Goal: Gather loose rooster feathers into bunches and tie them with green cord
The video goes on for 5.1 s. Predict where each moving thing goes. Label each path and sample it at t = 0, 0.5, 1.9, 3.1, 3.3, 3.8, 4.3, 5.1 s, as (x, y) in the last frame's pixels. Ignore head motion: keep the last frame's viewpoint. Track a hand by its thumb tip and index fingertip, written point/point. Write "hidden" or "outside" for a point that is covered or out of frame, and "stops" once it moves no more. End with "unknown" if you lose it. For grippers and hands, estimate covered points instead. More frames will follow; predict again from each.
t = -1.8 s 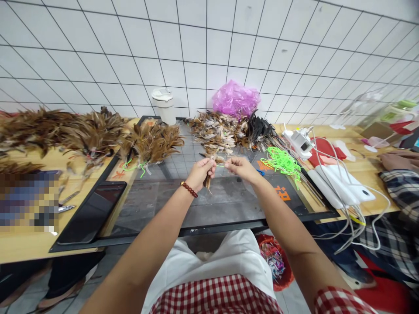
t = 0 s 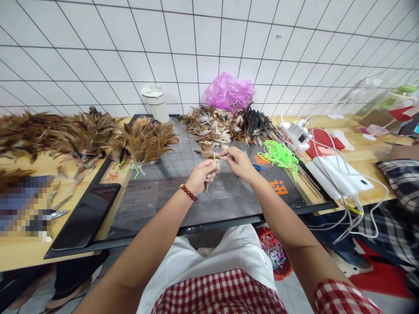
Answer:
bunch of brown feathers: (209, 177) (209, 164) (208, 176) (208, 173) (207, 176) (206, 173) (205, 168) (207, 169)
left hand: (219, 163)/(218, 170) (217, 160)/(213, 167) (219, 166)/(215, 168) (221, 164)/(221, 168) (218, 162)/(216, 166) (214, 159)/(213, 162) (212, 158)/(212, 158) (216, 159)/(213, 157)
right hand: (222, 158)/(219, 158) (213, 163)/(211, 156) (221, 158)/(220, 161) (221, 161)/(221, 165) (218, 163)/(219, 164) (214, 161)/(216, 159) (213, 164)/(212, 165) (214, 159)/(213, 157)

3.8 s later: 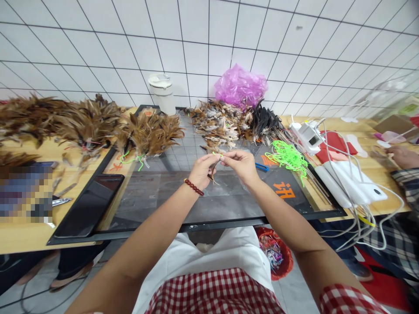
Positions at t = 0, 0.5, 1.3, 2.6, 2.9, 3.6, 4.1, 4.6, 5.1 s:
bunch of brown feathers: (212, 170) (211, 165) (213, 166) (213, 171) (213, 170) (204, 164) (213, 165) (214, 171) (212, 165)
left hand: (222, 156)/(220, 160) (219, 155)/(219, 155) (223, 157)/(220, 154) (222, 156)/(217, 158) (217, 152)/(211, 157) (205, 144)/(199, 152) (222, 155)/(219, 155) (219, 151)/(215, 156) (220, 152)/(217, 157)
right hand: (221, 158)/(223, 157) (220, 161)/(218, 162) (222, 156)/(220, 154) (223, 155)/(225, 160) (218, 158)/(222, 163) (219, 162)/(221, 160) (225, 158)/(224, 158) (222, 160)/(220, 159) (232, 152)/(233, 154)

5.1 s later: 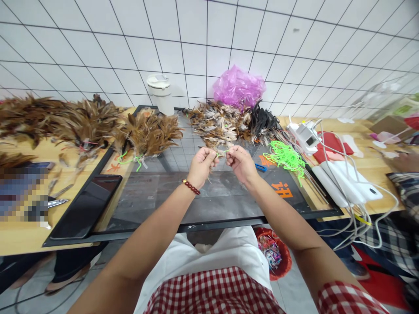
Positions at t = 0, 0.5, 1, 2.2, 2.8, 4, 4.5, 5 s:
bunch of brown feathers: (211, 166) (198, 214) (196, 250) (206, 233) hidden hidden hidden hidden
short green cord: (221, 154) (217, 164) hidden (214, 167) stops
single brown feather: hidden hidden hidden hidden (192, 246) (160, 223) (184, 167) (179, 166)
left hand: (219, 153)/(215, 157) (214, 153)/(211, 157) (211, 162)/(212, 155) (219, 212)/(229, 209) (183, 232)/(193, 216) (175, 220)/(182, 218) (186, 165)/(187, 165) (185, 165)/(184, 165)
right hand: (231, 153)/(232, 154) (221, 159)/(224, 162) (215, 164)/(218, 163) (219, 162)/(218, 161) stops

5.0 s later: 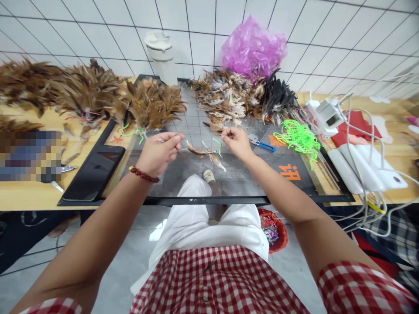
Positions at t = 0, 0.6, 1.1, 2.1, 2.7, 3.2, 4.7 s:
short green cord: (218, 146) (219, 145) (219, 145) (230, 146) (282, 201) hidden hidden
single brown feather: (180, 140) (200, 143) (200, 142) (190, 140) (170, 130) hidden hidden
small bunch of loose feathers: (206, 154) (206, 154) (206, 154) (206, 154) (206, 154) (206, 154) (216, 141)
left hand: (186, 138)/(185, 138) (204, 140)/(202, 143) (204, 140)/(202, 142) (196, 138)/(199, 137) (177, 132)/(181, 127) (167, 118)/(163, 99) (207, 130)/(206, 115)
right hand: (223, 137)/(223, 138) (223, 136)/(223, 137) (223, 136)/(223, 137) (230, 146)/(230, 146) (285, 209)/(287, 213) (286, 253)/(278, 249) (228, 141)/(227, 143)

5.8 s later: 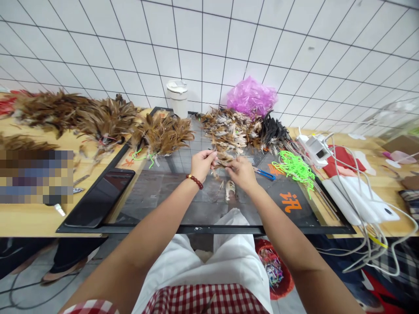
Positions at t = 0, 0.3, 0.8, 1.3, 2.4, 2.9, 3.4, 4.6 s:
left hand: (219, 152)/(217, 154) (228, 160)/(226, 162) (232, 168)/(230, 170) (220, 153)/(219, 155) (230, 170)/(227, 172) (229, 163)/(230, 163) (222, 156)/(221, 158) (227, 163)/(223, 166)
right hand: (226, 167)/(228, 166) (234, 156)/(238, 157) (230, 162)/(232, 160) (215, 176)/(217, 173) (231, 166)/(230, 165) (229, 166)/(232, 151) (219, 190)/(218, 193) (227, 189)/(226, 189)

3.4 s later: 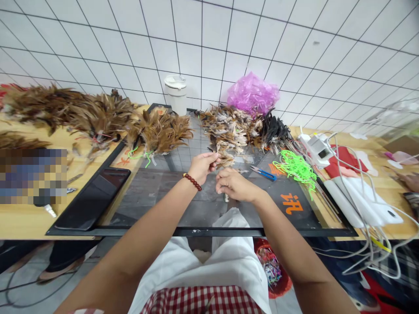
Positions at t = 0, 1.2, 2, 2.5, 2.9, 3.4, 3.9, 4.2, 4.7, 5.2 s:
small bunch of loose feathers: (221, 158) (222, 160) (226, 163) (219, 157) (226, 159) (228, 160) (222, 160) (223, 160) (228, 160) (229, 159)
left hand: (222, 155)/(220, 157) (226, 163)/(223, 166) (229, 171)/(227, 174) (222, 156)/(220, 160) (228, 161)/(226, 163) (232, 166)/(229, 169) (223, 154)/(222, 157) (223, 156)/(223, 158) (231, 166)/(230, 168) (234, 170)/(233, 174)
right hand: (217, 190)/(217, 194) (226, 190)/(225, 190) (230, 167)/(228, 168) (235, 169)/(234, 170) (237, 156)/(239, 158) (231, 164)/(237, 160) (235, 168)/(229, 167) (233, 162)/(236, 163) (230, 164)/(233, 165) (232, 163)/(236, 169)

